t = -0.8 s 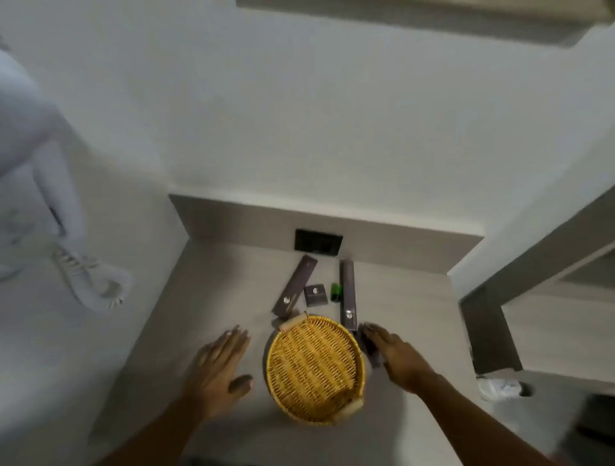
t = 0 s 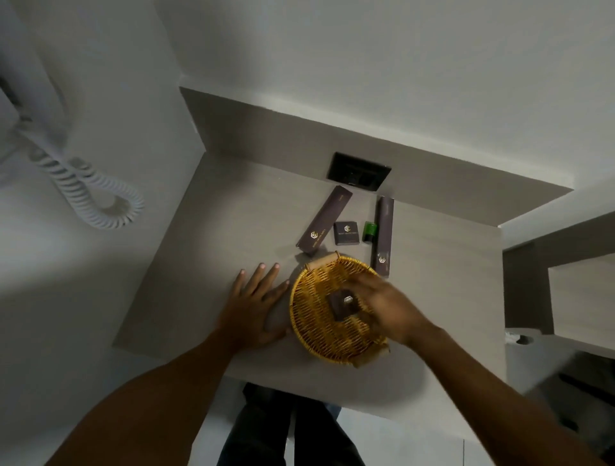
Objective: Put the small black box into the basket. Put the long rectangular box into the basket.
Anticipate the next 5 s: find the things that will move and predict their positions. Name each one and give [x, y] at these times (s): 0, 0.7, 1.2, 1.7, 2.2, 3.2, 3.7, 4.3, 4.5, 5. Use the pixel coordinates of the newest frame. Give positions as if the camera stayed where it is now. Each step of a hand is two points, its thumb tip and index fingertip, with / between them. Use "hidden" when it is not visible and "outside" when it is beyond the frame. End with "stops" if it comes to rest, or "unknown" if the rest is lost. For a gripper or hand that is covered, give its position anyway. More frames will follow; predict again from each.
small black box: [344, 304] [313, 322] stops
small black box: [346, 233] [346, 233] [345, 229] [349, 241] [353, 286] [334, 307] stops
long dark rectangular box: [383, 236] [383, 236] [383, 236] [383, 236] [383, 236] [387, 229] [391, 311] [362, 323] stops
long dark rectangular box: [324, 220] [324, 220] [324, 220] [324, 220] [324, 220] [324, 220] [324, 220] [324, 220] [324, 220] [335, 192]
right hand: [357, 312]/[344, 283] [321, 310]/[323, 284] [332, 239]/[349, 218] [339, 234]/[359, 229] [363, 283]/[364, 282] [381, 265]/[399, 261] [434, 328]/[424, 306] [395, 285]/[386, 260] [354, 240]/[339, 213] [322, 194]/[337, 172]

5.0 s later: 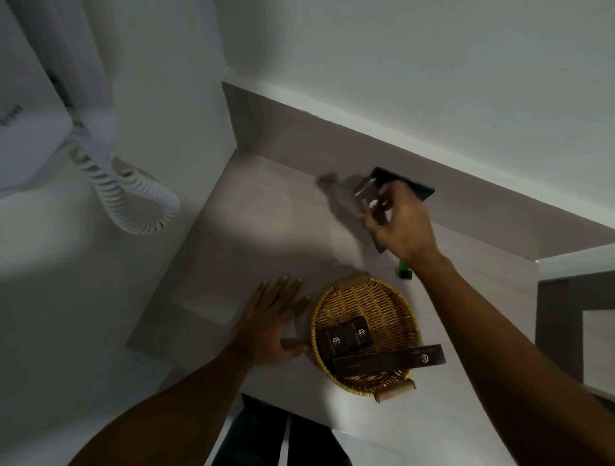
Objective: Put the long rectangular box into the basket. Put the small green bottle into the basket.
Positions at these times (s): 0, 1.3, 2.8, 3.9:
long dark rectangular box: [374, 213] [364, 301] stops
left hand: [306, 347]/[306, 296] [308, 344]/[306, 296] [309, 345]/[308, 295] [330, 306]/[320, 305]
right hand: [361, 215]/[379, 193] [424, 261]/[430, 272] [427, 321]/[448, 308] [430, 363]/[423, 361]

